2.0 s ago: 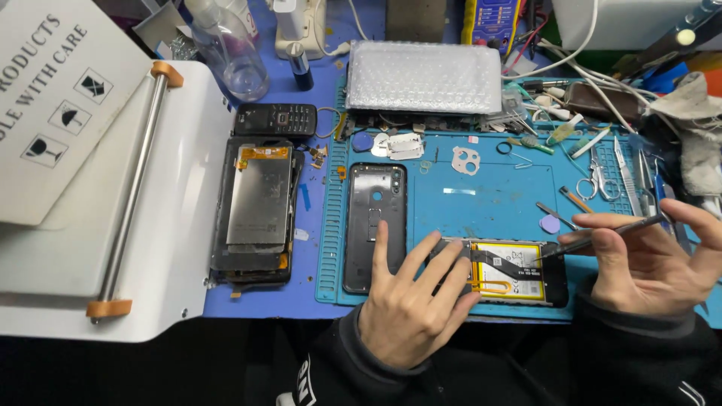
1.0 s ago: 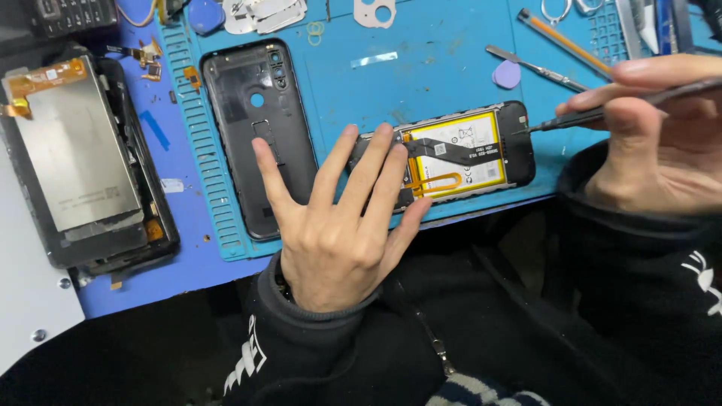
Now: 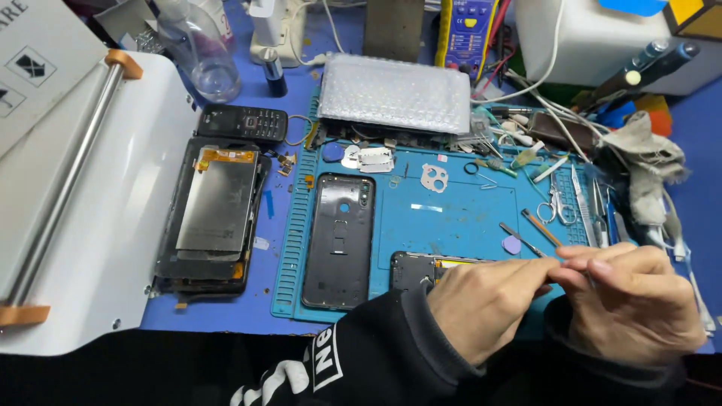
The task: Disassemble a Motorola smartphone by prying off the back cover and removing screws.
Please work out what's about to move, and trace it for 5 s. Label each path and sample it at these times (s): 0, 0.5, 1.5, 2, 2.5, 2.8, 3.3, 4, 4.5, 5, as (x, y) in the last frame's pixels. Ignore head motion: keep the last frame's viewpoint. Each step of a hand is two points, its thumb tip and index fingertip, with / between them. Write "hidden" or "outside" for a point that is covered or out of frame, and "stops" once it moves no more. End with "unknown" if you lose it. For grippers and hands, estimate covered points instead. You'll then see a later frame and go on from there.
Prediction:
dark precision screwdriver: (575, 274) (552, 274) (560, 277) (555, 284) (557, 277) (560, 277) (557, 279) (605, 277) (597, 281) (599, 279)
opened Motorola phone with yellow-edged battery: (451, 268) (429, 267) (426, 272) (423, 271) (425, 270) (424, 271) (426, 272) (435, 275) (448, 281) (448, 281)
left hand: (534, 291)/(550, 262) (548, 296)/(532, 264) (501, 284)/(499, 283) (503, 282)/(498, 285) (505, 282)/(498, 285) (507, 282)/(500, 286) (507, 282)/(501, 286) (515, 280)/(505, 281) (396, 246)/(393, 241) (331, 224)/(329, 216)
right hand: (559, 270)/(605, 262) (568, 265)/(602, 265) (586, 273)/(596, 258) (594, 280)/(605, 270) (595, 277)/(609, 261) (597, 274)/(611, 257) (587, 274)/(611, 261) (620, 274)/(667, 264) (638, 280)/(636, 262) (599, 298)/(605, 274)

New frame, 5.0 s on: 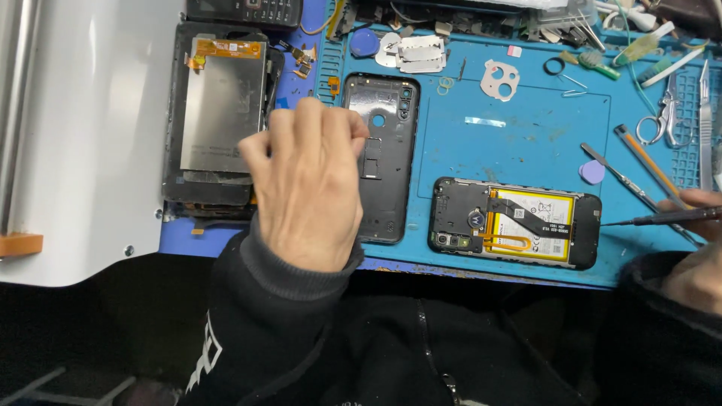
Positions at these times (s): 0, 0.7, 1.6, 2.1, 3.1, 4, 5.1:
dark precision screwdriver: (683, 215) outside (706, 221) (704, 230) (682, 223) (669, 232) (687, 227)
opened Motorola phone with yellow-edged battery: (514, 223) (526, 217) (521, 216) (517, 214) (487, 211) (489, 218) (492, 221)
left hand: (359, 147)/(357, 136) (547, 264)/(559, 208) (543, 266)/(554, 208) (645, 257)/(695, 213) (591, 232)/(594, 225) (600, 234)/(585, 239) (605, 237)/(586, 243)
right hand: (677, 237)/(690, 210) outside outside (695, 228)/outside outside (721, 222)/outside outside

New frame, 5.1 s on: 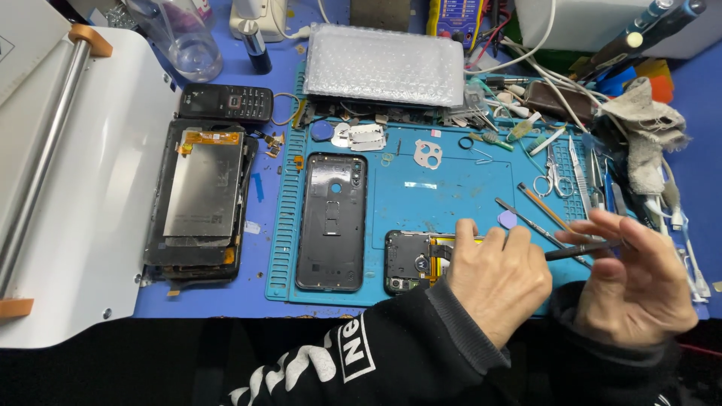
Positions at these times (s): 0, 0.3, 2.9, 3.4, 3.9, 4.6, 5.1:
dark precision screwdriver: (581, 249) (615, 250) hidden (616, 261) (603, 274) (588, 287) (570, 280)
opened Motorola phone with yellow-edged battery: (442, 259) (447, 260) (450, 266) (469, 262) (467, 264) (453, 268) (433, 258)
left hand: (529, 264)/(517, 270) (537, 272)/(522, 279) (326, 211)/(333, 197) (454, 292)/(465, 252) (472, 309)/(482, 243) (563, 318)/(562, 257) (541, 290)/(525, 271)
right hand: (610, 250)/(633, 227) (646, 252)/(682, 237) unknown

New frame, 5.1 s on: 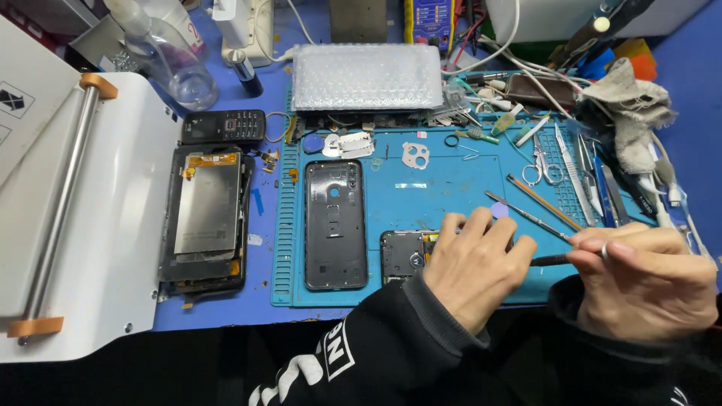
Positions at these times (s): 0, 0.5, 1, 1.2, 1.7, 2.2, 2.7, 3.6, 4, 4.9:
dark precision screwdriver: (561, 259) (565, 254) (569, 258) (568, 254) (566, 262) (621, 255) (626, 251) (616, 258) (597, 252) (556, 259)
opened Motorola phone with yellow-edged battery: (429, 250) (433, 251) (436, 250) (437, 250) (438, 252) (443, 254) (446, 261) (446, 261) (451, 259) (441, 259)
left hand: (533, 271)/(516, 254) (521, 260)/(512, 263) (522, 262)/(512, 265) (522, 262)/(512, 266) (521, 264)/(511, 270) (529, 267)/(517, 270) (475, 248)/(471, 244) (319, 220)/(327, 208) (457, 297)/(455, 245) (527, 287)/(527, 256)
right hand: (583, 246)/(615, 247) (594, 243)/(607, 230) (602, 249)/(614, 242) (598, 245)/(605, 230) (607, 252)/(621, 240) (634, 246)/(665, 230) (660, 256)/(654, 244) (632, 263)/(623, 259) (629, 256)/(616, 253) (548, 263)/(585, 256)

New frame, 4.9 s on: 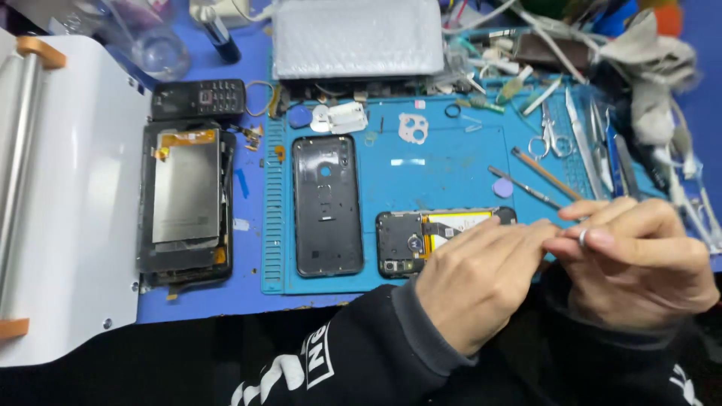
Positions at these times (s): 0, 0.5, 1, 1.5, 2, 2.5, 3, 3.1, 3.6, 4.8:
dark precision screwdriver: (570, 237) (554, 242) (554, 235) (550, 251) (555, 239) (558, 240) (606, 227) (603, 224) (595, 217) (605, 242)
opened Motorola phone with yellow-edged battery: (444, 239) (415, 232) (423, 227) (423, 228) (425, 229) (427, 230) (430, 231) (426, 232) (435, 244) (445, 234)
left hand: (537, 267)/(539, 235) (506, 258)/(499, 244) (501, 245)/(493, 250) (503, 248)/(493, 253) (509, 249)/(497, 254) (510, 250)/(499, 252) (511, 250)/(498, 246) (508, 246)/(495, 248) (306, 200)/(304, 195) (463, 274)/(455, 214)
right hand: (560, 241)/(603, 233) (573, 232)/(613, 220) (582, 227)/(592, 208) (581, 242)/(600, 223) (590, 227)/(600, 208) (582, 235)/(598, 213) (649, 221)/(688, 203) (644, 220)/(683, 202) (631, 212)/(625, 198) (644, 239)/(632, 229)

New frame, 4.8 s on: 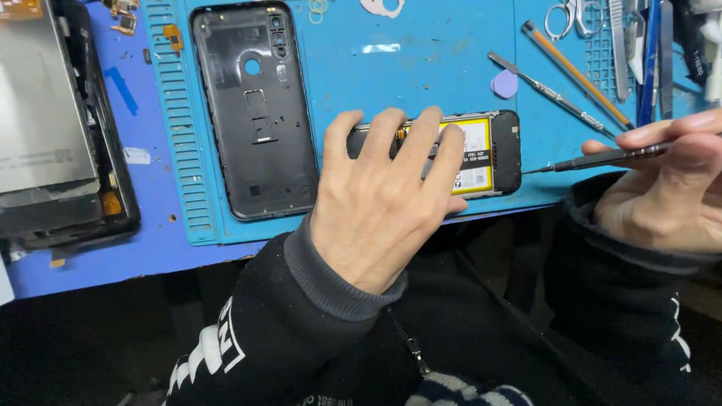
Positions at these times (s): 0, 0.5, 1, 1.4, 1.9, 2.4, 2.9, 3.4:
dark precision screwdriver: (632, 155) (623, 148) (616, 159) (617, 153) (591, 159) (602, 150) (600, 164) (605, 152)
opened Motorola phone with yellow-edged battery: (434, 156) (436, 140) (440, 142) (419, 150) (414, 146) (414, 148) (416, 151) (420, 151)
left hand: (455, 205)/(453, 128) (458, 189)/(451, 114) (463, 191)/(467, 117) (584, 187)/(594, 155) (516, 185)/(518, 168) (521, 174)/(510, 173) (528, 173)/(512, 177) (532, 172)/(516, 178)
right hand: (692, 151)/(669, 137) (686, 152)/(661, 137) (650, 177)/(690, 141) (615, 140)/(654, 147) (639, 133)/(690, 131) (661, 137)/(682, 109) (662, 137)/(695, 121) (652, 149)/(675, 129)

